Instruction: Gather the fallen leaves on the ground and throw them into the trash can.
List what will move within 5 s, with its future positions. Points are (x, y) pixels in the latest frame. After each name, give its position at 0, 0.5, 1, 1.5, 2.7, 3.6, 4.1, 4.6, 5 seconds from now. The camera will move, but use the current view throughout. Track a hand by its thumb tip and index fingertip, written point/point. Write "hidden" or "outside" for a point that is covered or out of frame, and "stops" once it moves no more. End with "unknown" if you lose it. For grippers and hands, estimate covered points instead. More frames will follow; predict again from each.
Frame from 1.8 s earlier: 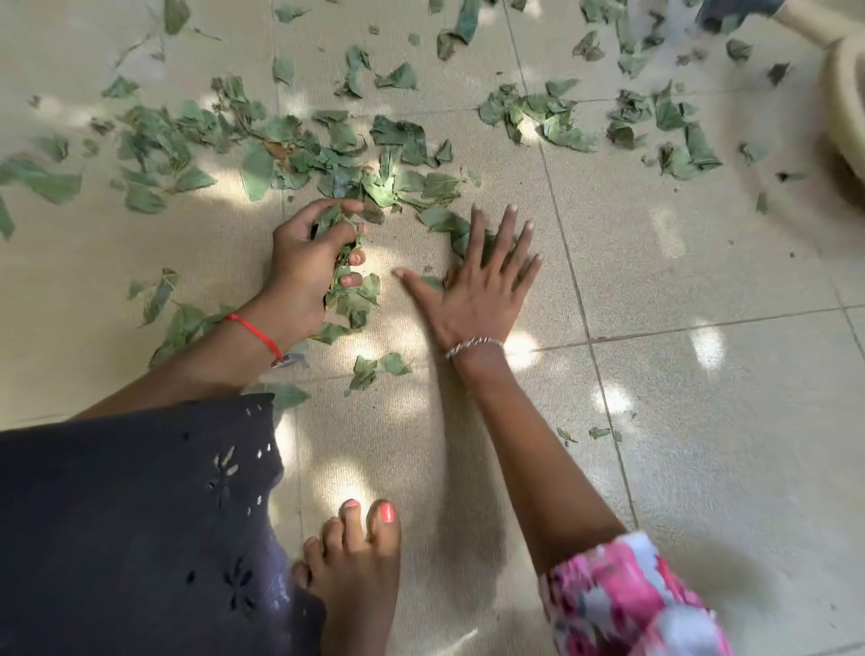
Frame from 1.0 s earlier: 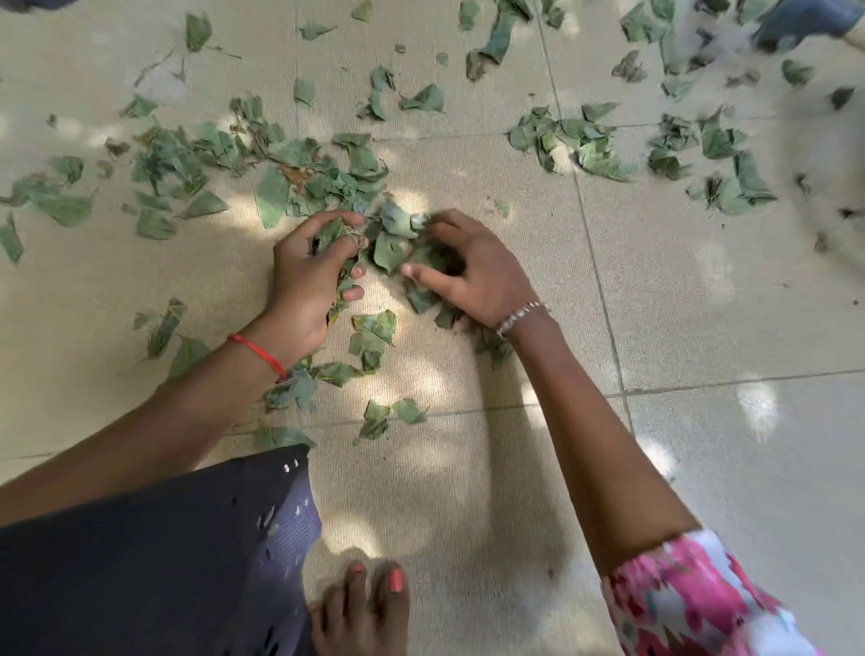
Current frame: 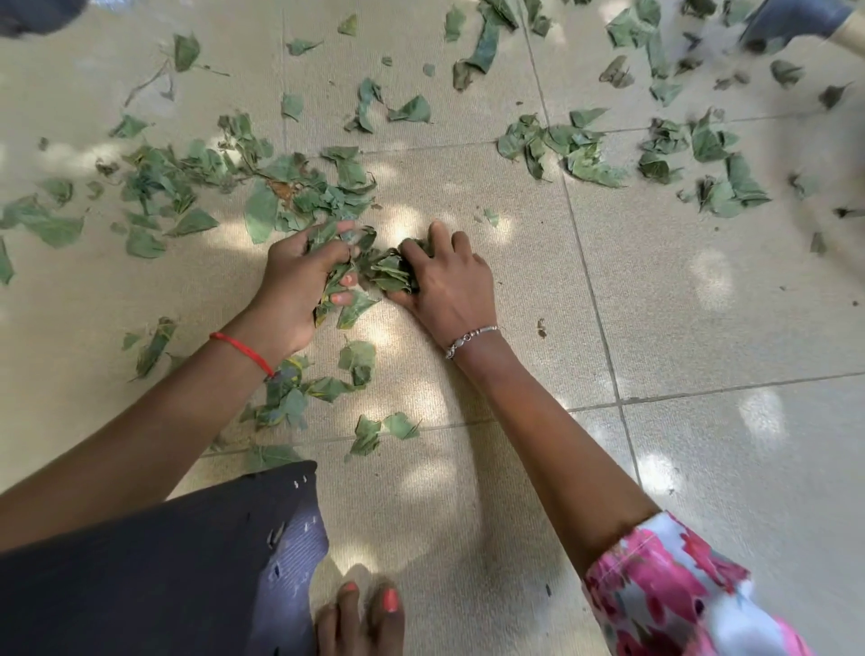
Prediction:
handful of green leaves: (338, 264) (350, 262) (381, 234) (6, 144) hidden hidden outside outside hidden
handful of green leaves: (395, 268) (450, 244) (486, 201) hidden hidden hidden hidden hidden hidden
left hand: (348, 253)/(356, 225) (359, 244)/(366, 215) (400, 201)/(406, 164) unknown
right hand: (385, 289)/(410, 247) (428, 257)/(445, 258) (468, 206)/(470, 202) unknown

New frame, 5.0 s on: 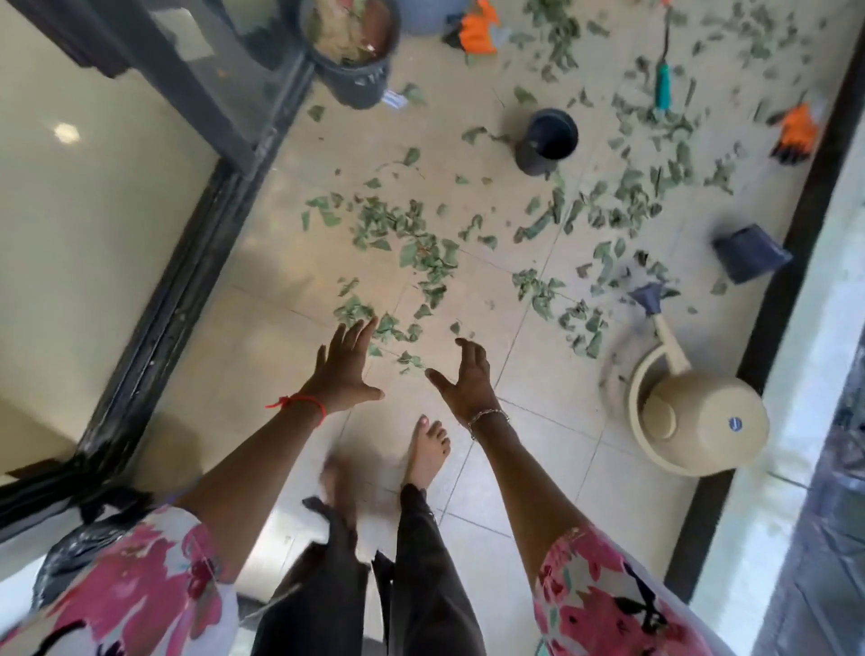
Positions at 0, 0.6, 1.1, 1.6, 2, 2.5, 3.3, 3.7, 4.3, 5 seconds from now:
bunch of green leaves with twig: (406, 241) (406, 241) (411, 253) (413, 257) (408, 251) (396, 247) (394, 251) (394, 254) (398, 252) (400, 240)
left hand: (383, 393)/(372, 313) (383, 356)/(360, 301) (408, 287)/(405, 251) (379, 275)/(382, 253) (369, 264)/(352, 237) (358, 210)/(340, 190) (386, 199)/(379, 175) (375, 174)/(366, 152) (372, 174)/(364, 155) (329, 103)/(321, 68)
right hand: (428, 369)/(456, 339) (427, 332)/(460, 323) (418, 263)/(442, 247) (356, 333)/(373, 297) (419, 273)/(452, 264) (420, 257)/(445, 244) (413, 236)/(428, 221) (403, 212)/(417, 192) (405, 170)/(408, 156) (408, 174)/(411, 158)

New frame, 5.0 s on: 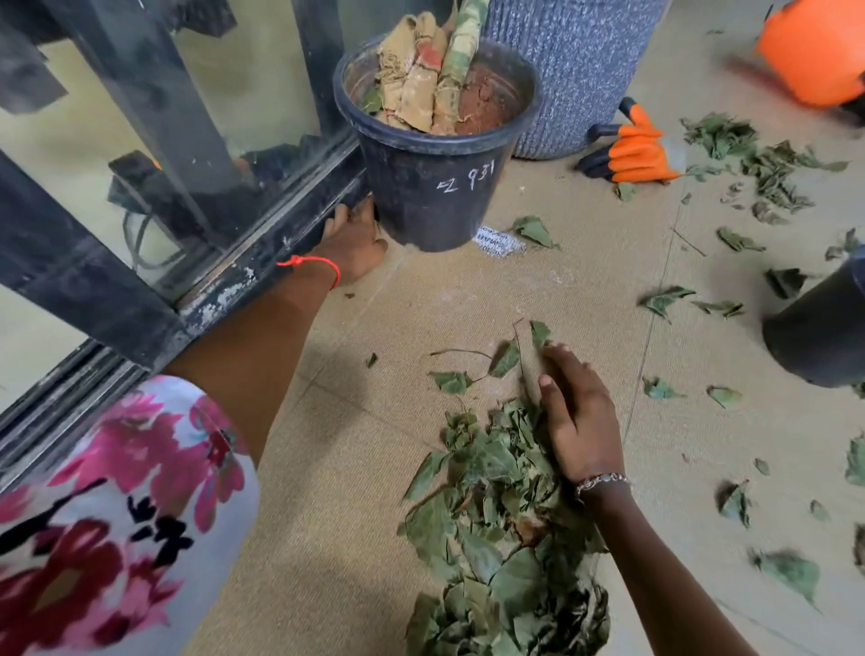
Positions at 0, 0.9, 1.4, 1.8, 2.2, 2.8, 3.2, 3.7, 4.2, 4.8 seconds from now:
bunch of green leaves with twig: (503, 527) (498, 557) (501, 573) (500, 562) (500, 568) outside (520, 610) (552, 633) (500, 604) (445, 577)
left hand: (380, 243)/(374, 190) (454, 345)/(475, 334) (515, 374)/(516, 333) (520, 378)/(510, 327) (530, 395)/(536, 370) (537, 530)/(552, 479) (576, 647)/(570, 528) (587, 621)/(588, 575) (540, 607)/(547, 553) (469, 565)/(465, 562)
right hand: (544, 378)/(543, 343) (544, 378)/(542, 347) (544, 376)/(569, 328) (521, 376)/(521, 332) (577, 403)/(546, 387) outside/(595, 642) (504, 645)/(577, 500) (523, 640)/(552, 571) outside/(562, 542) (538, 488)/(531, 449)

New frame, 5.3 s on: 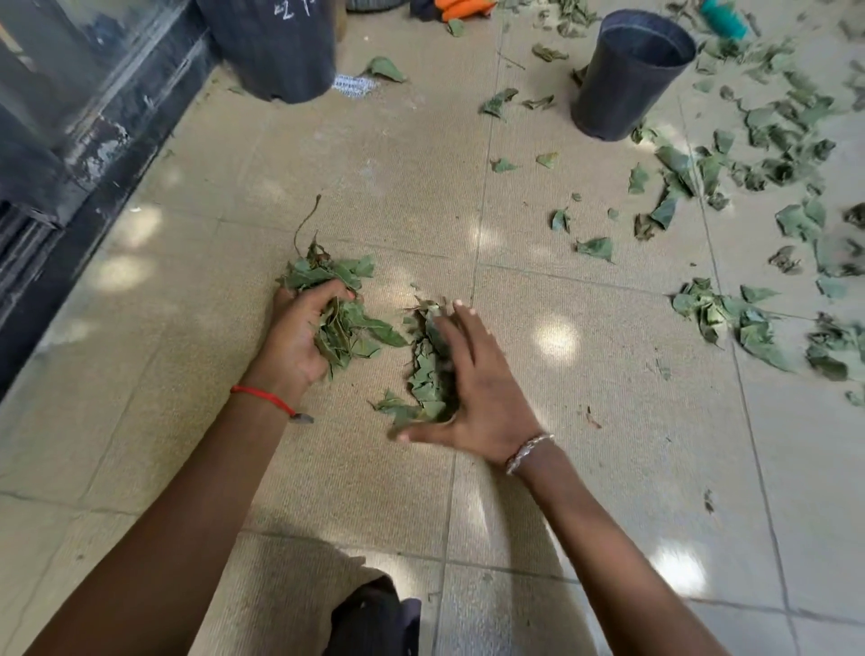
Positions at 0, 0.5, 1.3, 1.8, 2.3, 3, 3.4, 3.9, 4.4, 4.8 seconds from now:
bunch of green leaves with twig: (338, 308) (317, 318) (308, 321) (337, 309) (367, 301) (409, 322) (388, 317) (383, 318) (354, 310) (351, 309)
small clump of green leaves: (430, 368) (393, 317) (429, 337) (413, 311) (429, 294) (545, 328) (482, 339) (494, 380) (423, 331) (409, 335)
left hand: (352, 295)/(338, 276) (338, 307)/(338, 300) (331, 310)/(329, 298) (356, 292)/(356, 285) (383, 286)/(370, 285) (426, 307)/(417, 306) (399, 303)/(391, 300) (393, 301)/(386, 291) (370, 292)/(370, 279) (365, 300)/(360, 292)
right hand: (397, 434)/(431, 311) (361, 353)/(379, 284) (410, 327)/(414, 311) (364, 343)/(386, 283) (414, 283)/(431, 280) (539, 304)/(538, 329) (460, 339)/(486, 341) (457, 441)/(538, 341) (381, 367)/(407, 290) (383, 342)/(394, 309)

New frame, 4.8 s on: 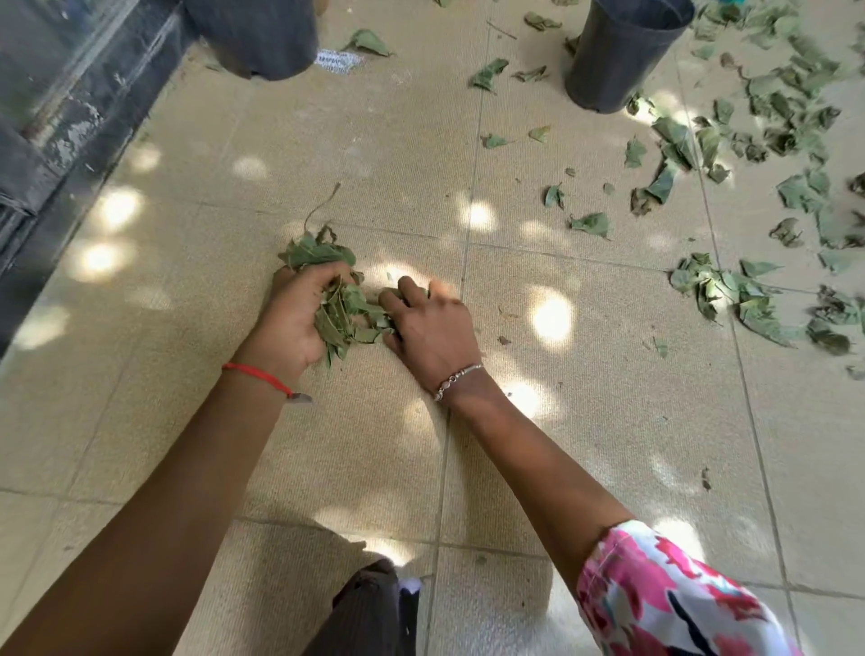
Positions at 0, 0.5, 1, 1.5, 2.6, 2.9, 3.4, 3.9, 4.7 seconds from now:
bunch of green leaves with twig: (335, 291) (337, 296) (323, 271) hidden hidden hidden hidden hidden hidden
small clump of green leaves: (399, 318) (478, 263) (541, 268) hidden hidden hidden hidden hidden hidden
loose pile of green leaves: (757, 300) (757, 300) (757, 300) (757, 300) (757, 300) (757, 300) (757, 300) (757, 300) (783, 247)
left hand: (352, 283)/(345, 274) (351, 288)/(338, 282) (360, 264)/(353, 231) unknown
right hand: (372, 325)/(383, 291) (452, 254)/(452, 264) (504, 206)/(501, 236) unknown

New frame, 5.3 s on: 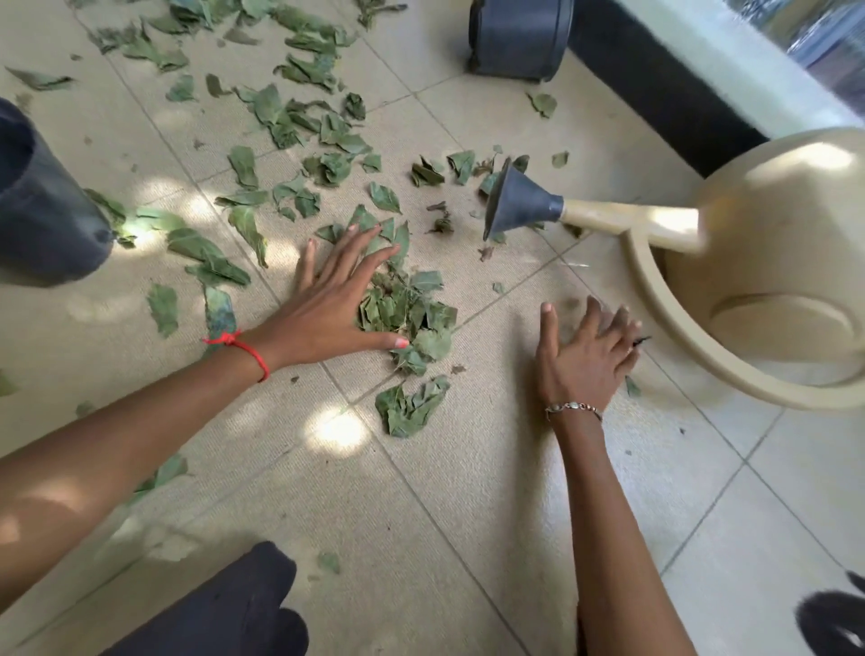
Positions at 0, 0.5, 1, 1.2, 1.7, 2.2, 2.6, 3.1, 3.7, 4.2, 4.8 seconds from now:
loose pile of green leaves: (403, 311) (411, 315) (414, 308) (402, 306) (404, 298) (389, 285) (376, 281) (347, 285) (284, 288) (287, 286) (284, 271)
left hand: (412, 342)/(397, 238) (422, 354)/(405, 251) (423, 325)/(400, 233) (410, 309)/(380, 223) (401, 275)/(375, 193) (369, 233)/(338, 154) (342, 196)/(310, 138) (211, 283)/(161, 245) (131, 439)/(47, 414) (102, 388)/(42, 339) outside
right hand: (549, 308)/(590, 299) (580, 335)/(639, 336) (515, 251)/(556, 227) (537, 219)/(584, 206) (446, 192)/(481, 161) (393, 188)/(420, 161) (334, 176)/(324, 170) (371, 329)/(430, 287) (273, 356)/(322, 297) (314, 342)/(364, 303) (298, 348)/(353, 308)

